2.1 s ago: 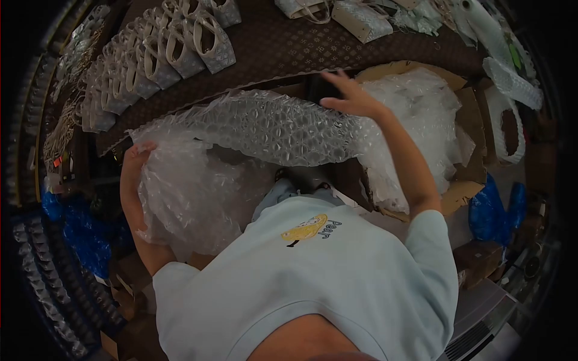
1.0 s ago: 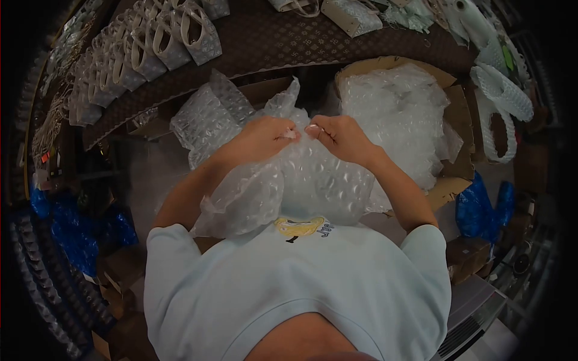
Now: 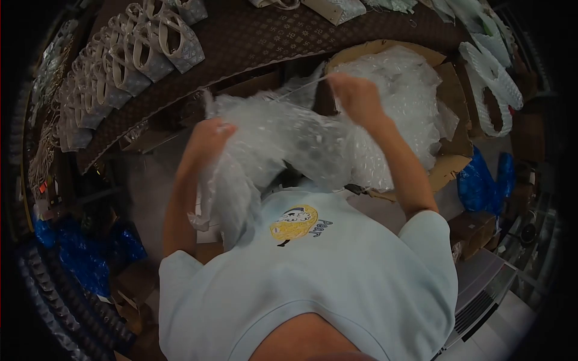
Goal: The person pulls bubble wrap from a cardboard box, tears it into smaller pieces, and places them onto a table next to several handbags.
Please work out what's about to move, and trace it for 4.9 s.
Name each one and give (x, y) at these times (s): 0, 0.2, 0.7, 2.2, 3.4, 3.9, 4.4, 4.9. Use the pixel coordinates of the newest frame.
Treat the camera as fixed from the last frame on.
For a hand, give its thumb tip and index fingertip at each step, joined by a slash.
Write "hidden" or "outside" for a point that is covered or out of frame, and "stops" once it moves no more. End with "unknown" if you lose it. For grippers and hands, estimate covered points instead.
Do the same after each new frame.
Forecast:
bunch of clear bubble wrap pieces: (233, 171) (194, 180) (169, 195) (195, 176) (214, 134) (233, 146) (191, 171) (164, 192)
long clear bubble wrap strip: (321, 144) (297, 131) (261, 135) (294, 131) (304, 166) (314, 158) (292, 129) (262, 112)
left hand: (229, 133)/(227, 132) (160, 143)/(160, 144) (135, 151)/(136, 152) (229, 151)/(228, 103) (184, 123)/(180, 127) (256, 141)/(257, 123) (157, 139)/(161, 136) (119, 153)/(123, 147)
right hand: (341, 85)/(340, 84) (460, 110)/(463, 111) (302, 120)/(302, 115) (273, 116)/(280, 112) (331, 163)/(333, 156) (275, 134)/(274, 121) (418, 95)/(417, 107) (335, 101)/(334, 69)

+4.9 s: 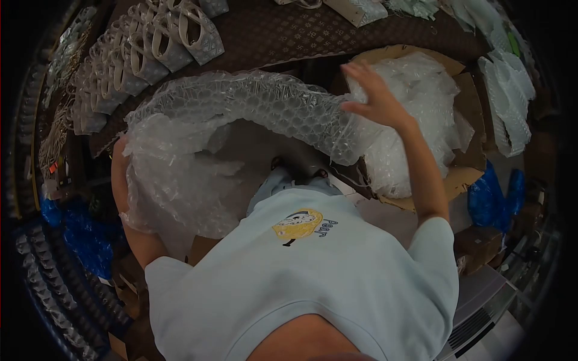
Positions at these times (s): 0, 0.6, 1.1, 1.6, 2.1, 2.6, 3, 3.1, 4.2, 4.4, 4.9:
bunch of clear bubble wrap pieces: (176, 180) (174, 185) (172, 186) (170, 185) (246, 153) (263, 176) (277, 183) (276, 185) (283, 180) (270, 142) (233, 139)
long clear bubble wrap strip: (280, 108) (283, 102) (275, 126) (278, 120) (308, 101) (309, 121) (332, 107) (350, 88) (331, 121) (332, 141) (327, 103)
left hand: (134, 140)/(138, 133) (123, 147)/(127, 141) (123, 149)/(127, 143) (126, 147)/(131, 141) (293, 163)/(312, 127) (288, 160)/(289, 153) (274, 168)/(284, 148) (270, 168)/(279, 152) (306, 161)/(303, 157) (259, 137)/(257, 140) (257, 146)/(255, 140)
right hand: (353, 102)/(354, 71) (414, 100)/(418, 98) (322, 112)/(327, 101) (331, 117)/(331, 120) (314, 155)/(315, 150) (312, 165)/(317, 161) (392, 127)/(387, 123) (439, 110)/(435, 109) (327, 159)/(334, 156) (311, 206)/(318, 202) (273, 121)/(275, 117)

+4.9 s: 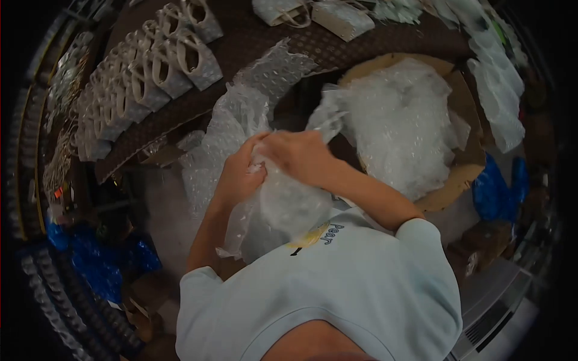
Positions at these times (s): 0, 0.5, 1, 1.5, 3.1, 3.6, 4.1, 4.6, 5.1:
bunch of clear bubble wrap pieces: (239, 162) (256, 176) (186, 196) (177, 195) (195, 56) outside outside outside outside
long clear bubble wrap strip: (325, 122) (332, 122) (272, 132) (252, 127) (403, 121) stops
left hand: (263, 167)/(261, 162) (234, 163)/(239, 155) (135, 169)/(142, 165) (135, 188)/(141, 181) (99, 2)/outside unknown
right hand: (277, 143)/(278, 139) (370, 110)/(381, 120) (460, 118)/(471, 108) (316, 153)/(314, 153) (409, 99)/(412, 85) (362, 81)/(368, 78) (347, 69)/(355, 72) (384, 118)/(393, 121) (402, 71)/(407, 82)

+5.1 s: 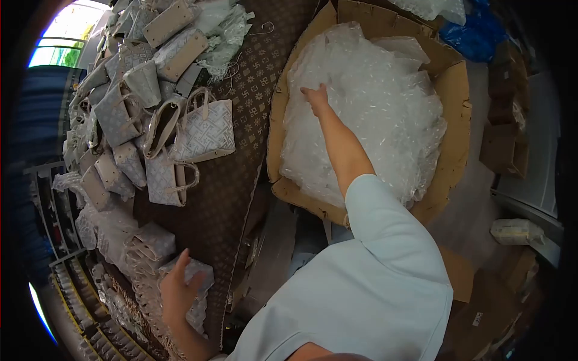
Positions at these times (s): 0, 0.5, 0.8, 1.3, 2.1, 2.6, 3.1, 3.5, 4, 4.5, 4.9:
long clear bubble wrap strip: (352, 113) (284, 147) (218, 165) (251, 226) (330, 144) (331, 210) (315, 208) (285, 203) (280, 258) (310, 248) (393, 213)
left hand: (201, 276)/(184, 250) (266, 208)/(265, 200) (193, 272)/(189, 261) (218, 353)/(215, 341) (251, 360)/(203, 283) (281, 296)/(283, 290) (264, 321)/(266, 314) (220, 302)/(225, 302) (215, 328)/(220, 329) (292, 318)/(264, 307) (262, 283)/(263, 280)
right hand: (300, 86)/(316, 83) (306, 259)/(298, 246) (337, 147)/(335, 138) (293, 74)/(285, 93) (361, 254)/(359, 268) (341, 239)/(315, 236) (307, 195)/(307, 183) (335, 224)/(350, 215) (338, 268)/(340, 261) (303, 307)/(308, 300) (324, 356)/(327, 350)

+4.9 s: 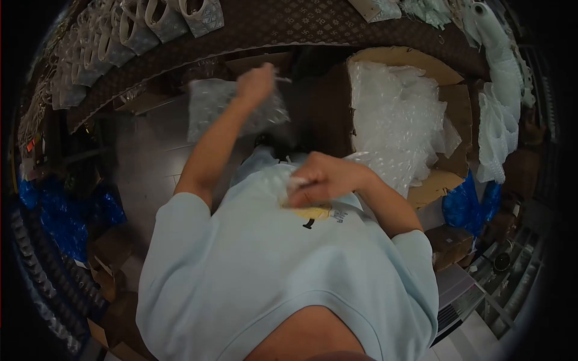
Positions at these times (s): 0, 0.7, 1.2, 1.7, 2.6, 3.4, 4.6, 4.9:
long clear bubble wrap strip: (379, 167) (293, 113) (284, 115) (296, 136) (333, 104) (288, 103) (320, 117) (327, 127)
bunch of clear bubble wrap pieces: (230, 108) (216, 114) (169, 135) (278, 140) (211, 117) (196, 133) (254, 127) (253, 143)
left hand: (262, 79)/(260, 79) (221, 61)/(222, 63) (134, 82)/(135, 88) (335, 115)/(345, 85) (199, 92)/(209, 75) (210, 86)/(209, 93) (319, 108)/(315, 105) (312, 114)/(306, 106)
right hand: (310, 188)/(314, 185) (343, 140)/(339, 126) (359, 128)/(356, 128) (352, 128)/(347, 127) (332, 72)/(338, 73) (334, 107)/(327, 91) (343, 109)/(346, 112) (332, 112)/(337, 116)

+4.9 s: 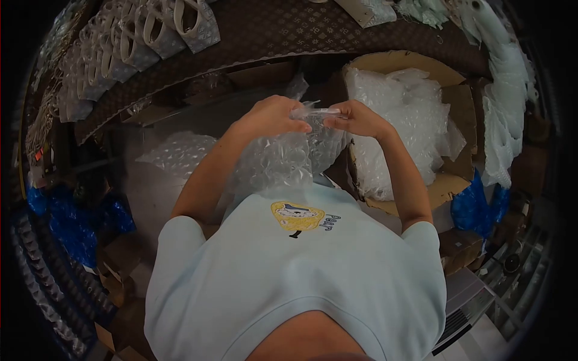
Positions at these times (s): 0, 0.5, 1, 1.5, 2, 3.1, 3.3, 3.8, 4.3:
long clear bubble wrap strip: (321, 140) (383, 145) (258, 110) (250, 115) (279, 119) (321, 130) (269, 131) (273, 132) (263, 124)
bunch of clear bubble wrap pieces: (248, 158) (205, 142) (181, 167) (153, 173) (212, 171) (238, 164) (194, 173) (158, 168) (152, 163)
left hand: (305, 128)/(299, 120) (188, 121)/(183, 119) (190, 110)/(191, 111) (132, 116)/(138, 118) (282, 145)/(276, 88) (272, 145)/(275, 111) (202, 126)/(202, 120) (120, 124)/(119, 125) (116, 117)/(109, 118)
right hand: (326, 125)/(331, 128) (400, 102)/(392, 108) (321, 122)/(317, 107) (331, 111)/(329, 109) (313, 106)/(317, 103) (274, 112)/(275, 109) (303, 146)/(304, 130) (380, 141)/(380, 134) (317, 123)/(318, 119)

